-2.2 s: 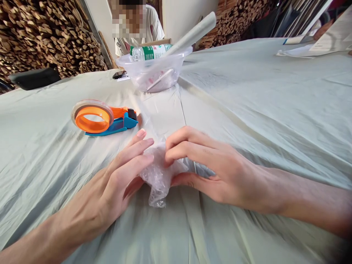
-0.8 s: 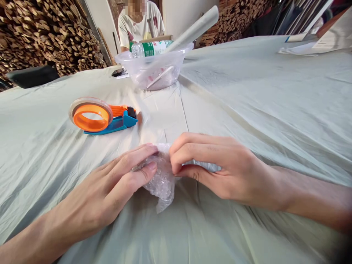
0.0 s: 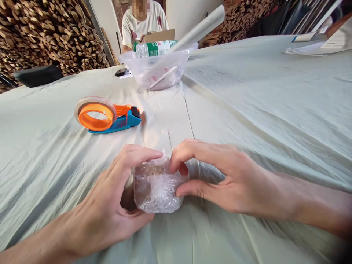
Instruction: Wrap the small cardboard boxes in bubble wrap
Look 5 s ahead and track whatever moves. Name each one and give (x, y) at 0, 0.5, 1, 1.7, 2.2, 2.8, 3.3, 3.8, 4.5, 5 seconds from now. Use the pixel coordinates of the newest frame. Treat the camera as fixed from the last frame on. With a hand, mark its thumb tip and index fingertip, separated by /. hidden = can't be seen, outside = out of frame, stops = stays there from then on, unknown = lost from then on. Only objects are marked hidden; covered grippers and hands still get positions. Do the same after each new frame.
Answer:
clear bubble wrap sheet: (158, 185) (163, 172) (160, 152) (159, 153) (156, 153) (158, 155) (154, 149) (153, 157) (152, 159) (151, 153)
left hand: (151, 190)/(161, 153) (150, 173)/(160, 148) (153, 174)/(156, 130) (135, 166)/(153, 152) (135, 163)/(144, 164) (130, 166)/(148, 162) (145, 163)/(154, 152) (156, 166)/(165, 137) (148, 162)/(156, 141) (144, 158)/(149, 139)
right hand: (172, 189)/(174, 173) (174, 164)/(183, 161) (184, 134)/(173, 127) (177, 164)/(157, 144) (176, 165)/(168, 169) (184, 151)/(171, 154) (164, 160)/(166, 160) (166, 163)/(170, 171) (166, 160)/(171, 165) (171, 151)/(177, 157)

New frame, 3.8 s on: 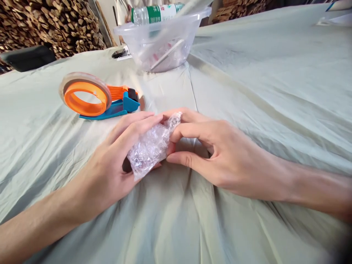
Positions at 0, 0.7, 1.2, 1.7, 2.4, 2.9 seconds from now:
clear bubble wrap sheet: (153, 145) (151, 147) (150, 140) (155, 137) (143, 161) (131, 157)
left hand: (156, 156)/(168, 120) (147, 151)/(156, 125) (142, 147)/(148, 123) (159, 161)/(147, 122) (159, 156)/(164, 145) (145, 160)/(147, 127)
right hand: (168, 152)/(173, 162) (168, 148)/(175, 154) (174, 136)/(183, 145) (176, 134)/(179, 123) (182, 158)/(198, 131) (203, 155)/(194, 134)

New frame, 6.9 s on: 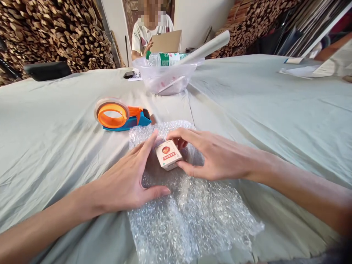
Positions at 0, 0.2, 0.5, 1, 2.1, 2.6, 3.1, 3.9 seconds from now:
clear bubble wrap sheet: (181, 202) (175, 197) (174, 196) (176, 195) (178, 202) (179, 195) (180, 200) (189, 197)
left hand: (169, 189)/(157, 132) (153, 153)/(152, 130) (141, 149)/(141, 128) (152, 146)/(149, 134) (166, 151)/(170, 152) (172, 153)/(156, 124) (168, 154)/(169, 144) (161, 169)/(166, 151)
right hand: (179, 161)/(166, 142) (175, 165)/(170, 145) (182, 131)/(184, 132) (187, 135)/(185, 118) (172, 155)/(175, 141) (170, 159)/(164, 126) (172, 157)/(173, 145) (178, 163)/(166, 148)

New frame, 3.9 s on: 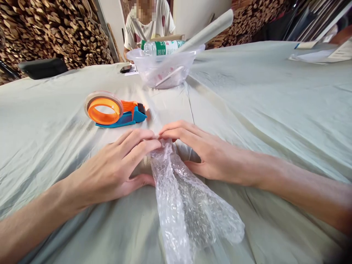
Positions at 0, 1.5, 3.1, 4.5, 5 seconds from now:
clear bubble wrap sheet: (184, 197) (164, 152) (162, 164) hidden hidden
left hand: (155, 167)/(160, 147) (171, 164)/(162, 162) (168, 177)/(163, 146) unknown
right hand: (174, 160)/(160, 143) (172, 176)/(178, 171) (168, 164)/(161, 149) outside/(307, 174) outside

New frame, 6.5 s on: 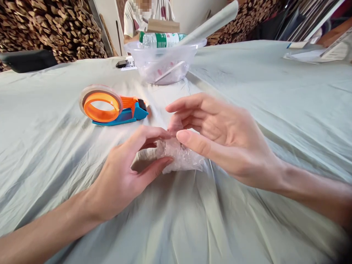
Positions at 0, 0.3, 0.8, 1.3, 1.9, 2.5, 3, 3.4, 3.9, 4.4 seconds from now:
clear bubble wrap sheet: (180, 155) (181, 154) (179, 159) (175, 159) (182, 156) (181, 152) (178, 152) (180, 153) (177, 149) (177, 148)
strip of clear tape: hidden (186, 118) (173, 124) (185, 129) (175, 130) hidden hidden hidden hidden hidden
left hand: (169, 156)/(171, 139) (171, 158)/(170, 131) (167, 155)/(175, 144) (163, 151)/(177, 144) (162, 153)/(173, 126) (178, 165)/(184, 162) (162, 161)/(179, 165) (160, 162)/(180, 166) (175, 158)/(190, 136) (172, 158)/(175, 125)
right hand: (171, 136)/(168, 111) (185, 130)/(193, 100) (178, 144)/(181, 123) unknown

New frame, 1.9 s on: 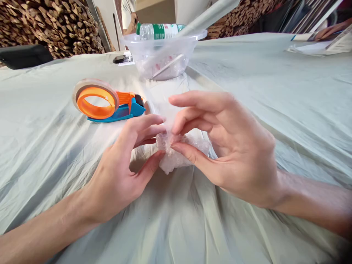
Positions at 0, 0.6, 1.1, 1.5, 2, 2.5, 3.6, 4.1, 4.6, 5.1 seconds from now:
clear bubble wrap sheet: (179, 153) (178, 149) (175, 148) (177, 149) (174, 146) (174, 144) (167, 150) (164, 154) (160, 144) (159, 134)
left hand: (159, 150)/(169, 120) (175, 162)/(181, 159) (159, 158)/(176, 161) (156, 159)/(177, 163) (172, 155)/(188, 132) (170, 154)/(172, 121) (142, 160)/(181, 128) (137, 157)/(174, 131) (141, 153)/(163, 127) (158, 154)/(154, 107)
right hand: (175, 143)/(167, 113) (173, 130)/(169, 97) (172, 121)/(166, 106) (176, 118)/(164, 126) (177, 121)/(181, 138) (174, 116)/(177, 136) (176, 151)/(175, 138) (183, 149)/(194, 157) (184, 142)/(186, 155) (187, 147)/(193, 158)

